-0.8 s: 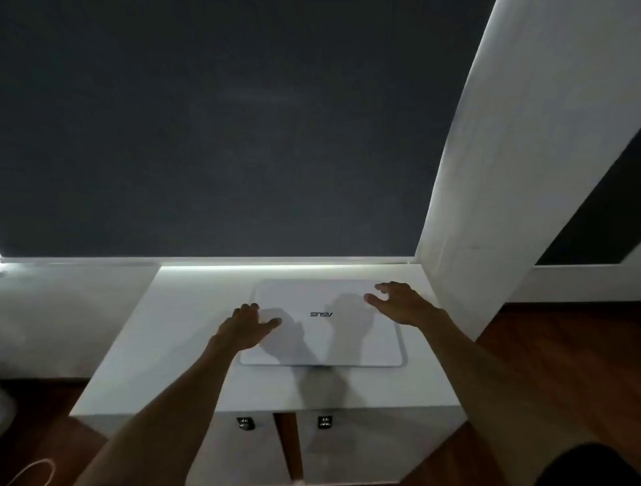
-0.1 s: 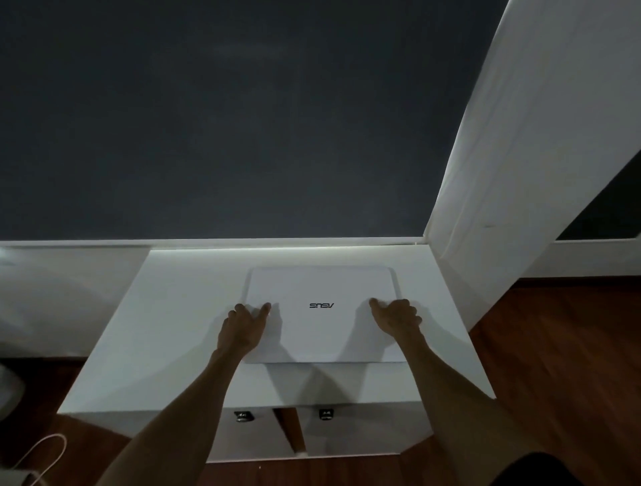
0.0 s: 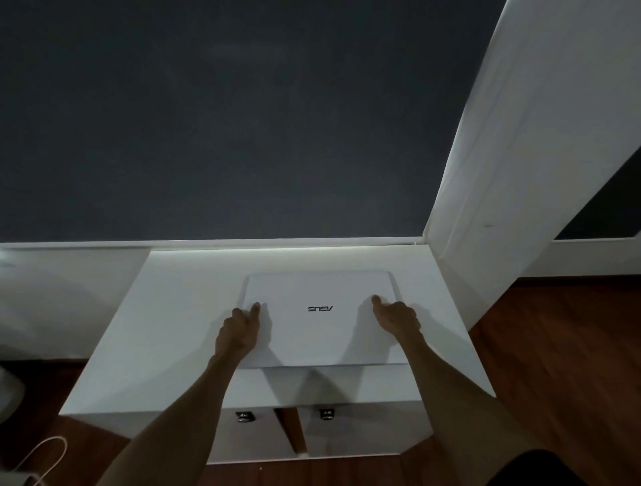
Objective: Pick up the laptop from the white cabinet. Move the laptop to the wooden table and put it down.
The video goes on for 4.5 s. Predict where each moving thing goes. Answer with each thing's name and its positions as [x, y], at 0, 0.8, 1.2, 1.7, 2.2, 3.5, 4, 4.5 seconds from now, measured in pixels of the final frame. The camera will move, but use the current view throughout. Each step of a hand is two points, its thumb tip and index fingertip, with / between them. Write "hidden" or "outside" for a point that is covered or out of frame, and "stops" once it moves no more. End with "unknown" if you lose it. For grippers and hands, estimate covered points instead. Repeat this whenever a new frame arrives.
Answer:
white ASUS laptop: [320, 315] [390, 260] outside outside outside outside outside outside
left hand: [258, 304]/[243, 319] [297, 226]/[297, 242] [546, 250]/[518, 273] outside outside outside outside outside
right hand: [375, 296]/[395, 315] [500, 245]/[489, 269] outside unknown

